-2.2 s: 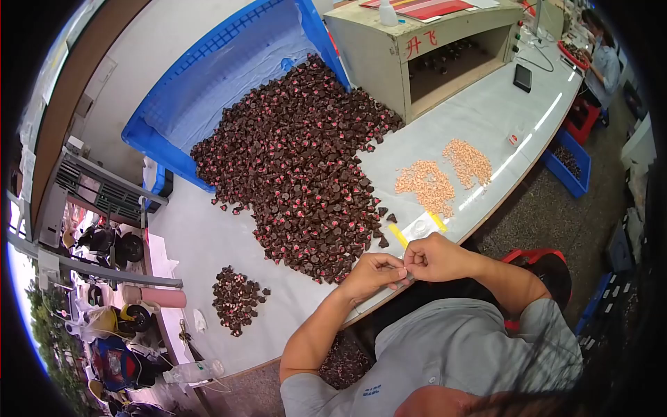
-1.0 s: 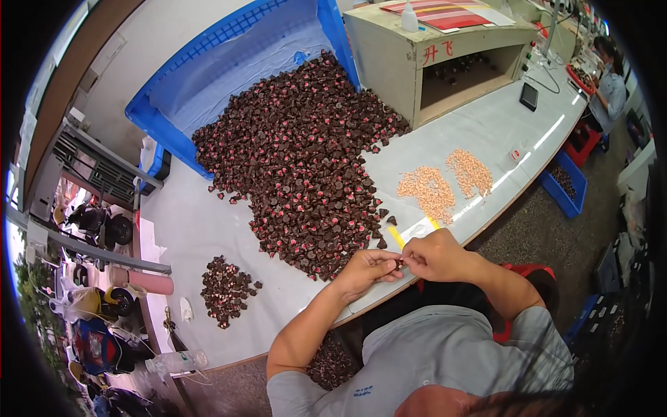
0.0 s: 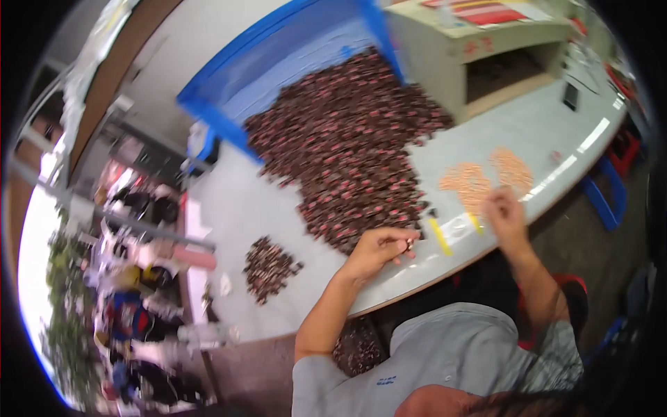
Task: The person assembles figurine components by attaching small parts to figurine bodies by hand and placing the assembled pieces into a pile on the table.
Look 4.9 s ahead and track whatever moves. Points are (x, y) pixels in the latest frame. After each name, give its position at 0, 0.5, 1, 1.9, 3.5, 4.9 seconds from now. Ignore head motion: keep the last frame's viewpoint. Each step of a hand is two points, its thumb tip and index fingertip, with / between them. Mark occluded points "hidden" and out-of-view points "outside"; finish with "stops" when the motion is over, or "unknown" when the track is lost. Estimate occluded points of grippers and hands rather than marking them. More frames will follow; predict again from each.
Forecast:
dark brown figurine body: (409, 245) (280, 249) hidden hidden hidden hidden
dark brown figurine body: hidden hidden (329, 243) (429, 261) (434, 256) (434, 258)
left hand: (407, 241)/(415, 236) (287, 252)/(278, 241) (332, 246)/(325, 238) (429, 261)/(432, 253) (433, 255)/(435, 250) (431, 254)/(435, 247)
right hand: (486, 202)/(490, 200) (506, 193)/(508, 194) (502, 204)/(505, 204) (494, 218)/(495, 216) (467, 231)/(471, 228) (441, 256)/(443, 254)

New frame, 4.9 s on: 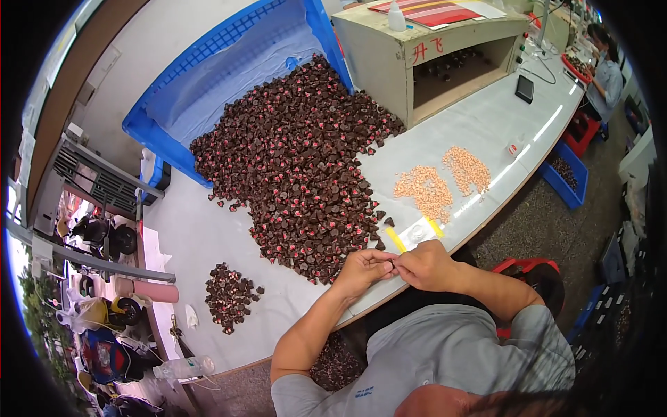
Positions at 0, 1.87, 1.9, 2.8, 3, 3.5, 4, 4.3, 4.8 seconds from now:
left hand: (390, 264)/(394, 256) (394, 270)/(398, 270) (394, 271)/(397, 270) (395, 272)/(398, 272) (395, 270)/(399, 269) (395, 267)/(401, 261) (392, 266)/(400, 260) (392, 266)/(399, 261) (389, 270)/(396, 266)
right hand: (401, 265)/(403, 262) (409, 270)/(404, 265) (408, 271)/(404, 265) (404, 272)/(406, 269) (417, 252)/(417, 249) (429, 230)/(435, 228) (406, 258)/(408, 255) (402, 264)/(404, 260) (395, 266)/(399, 253)

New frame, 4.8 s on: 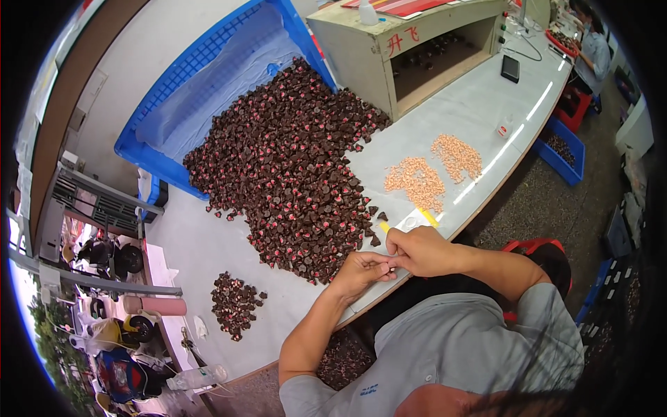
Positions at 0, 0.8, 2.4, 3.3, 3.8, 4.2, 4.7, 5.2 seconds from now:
dark brown figurine body: (392, 269) (252, 291) hidden hidden hidden hidden hidden hidden
left hand: (388, 265)/(395, 260) (260, 298)/(250, 290) (401, 265)/(404, 264) (395, 267)/(397, 264) (398, 262)/(401, 259) (400, 262)/(405, 256) (395, 256)/(401, 248) (390, 255)/(396, 247)
right hand: (393, 260)/(396, 246) (398, 220)/(398, 217) (409, 264)/(407, 258) (409, 263)/(409, 258) (418, 242)/(420, 236) (426, 219)/(428, 215) (414, 243)/(414, 238) (403, 257)/(406, 251)

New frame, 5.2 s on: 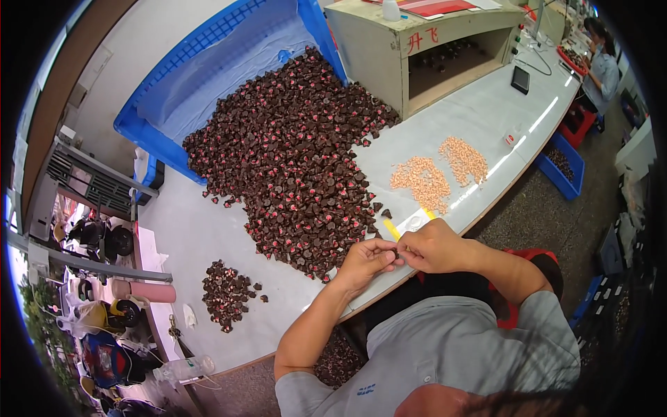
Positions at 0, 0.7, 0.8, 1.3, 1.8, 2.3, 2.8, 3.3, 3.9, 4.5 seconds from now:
dark brown figurine body: (397, 255) (395, 257) (395, 258) (398, 261) (399, 265) (397, 262) (402, 268) (403, 265) (403, 257) (402, 258)
right hand: (405, 256)/(409, 250) (481, 184)/(481, 182) (476, 185)/(476, 182) (448, 221)/(452, 217) (406, 260)/(404, 254) (408, 257)/(408, 253) (408, 264)/(409, 258) (426, 221)/(430, 219) (419, 240)/(423, 235) (407, 253)/(411, 244)

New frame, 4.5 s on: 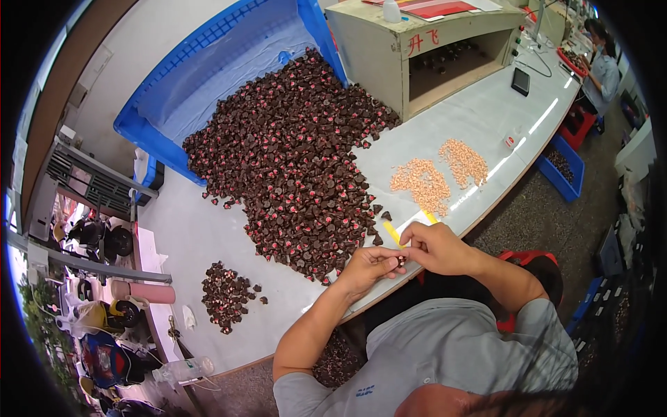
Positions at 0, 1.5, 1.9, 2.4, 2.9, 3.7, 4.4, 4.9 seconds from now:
dark brown figurine body: hidden hidden hidden (291, 272) (387, 259) (394, 269) (398, 266) (397, 261)
left hand: (397, 259)/(403, 254) (281, 257)/(272, 257) (285, 264)/(276, 257) (288, 263)/(285, 253) (384, 254)/(386, 248) (393, 264)/(397, 264) (395, 266)/(396, 262) (396, 260)/(398, 256)
right hand: (406, 255)/(410, 246) (439, 215)/(442, 213) (438, 216)/(441, 214) (452, 215)/(452, 211) (444, 216)/(447, 213) (400, 263)/(405, 262) (403, 264)/(404, 258) (424, 234)/(427, 230)

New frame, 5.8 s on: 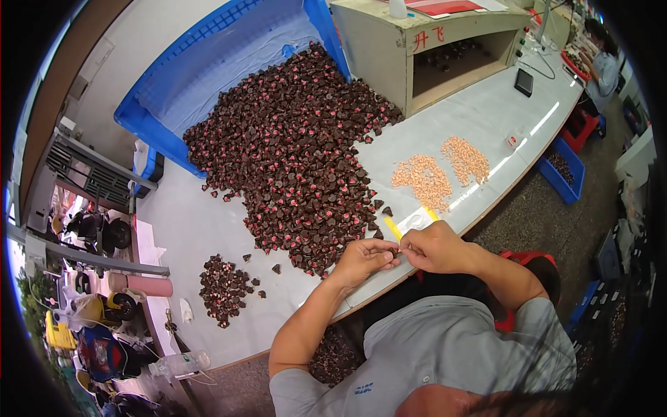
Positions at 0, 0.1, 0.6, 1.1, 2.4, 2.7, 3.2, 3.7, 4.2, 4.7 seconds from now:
left hand: (391, 255)/(397, 246) (390, 255)/(396, 247) (391, 255)/(396, 247) (389, 257)/(393, 248) (398, 264)/(400, 263) (398, 260)/(403, 254) (394, 255)/(401, 250) (391, 255)/(399, 250) (389, 258)/(396, 254) (298, 259)/(289, 243)
right hand: (408, 251)/(410, 247) (405, 252)/(408, 248) (406, 253)/(408, 248) (488, 188)/(488, 185) (405, 262)/(408, 257) (430, 218)/(433, 215) (425, 225)/(428, 222) (404, 253)/(406, 250) (399, 248)/(406, 237) (455, 193)/(458, 193)

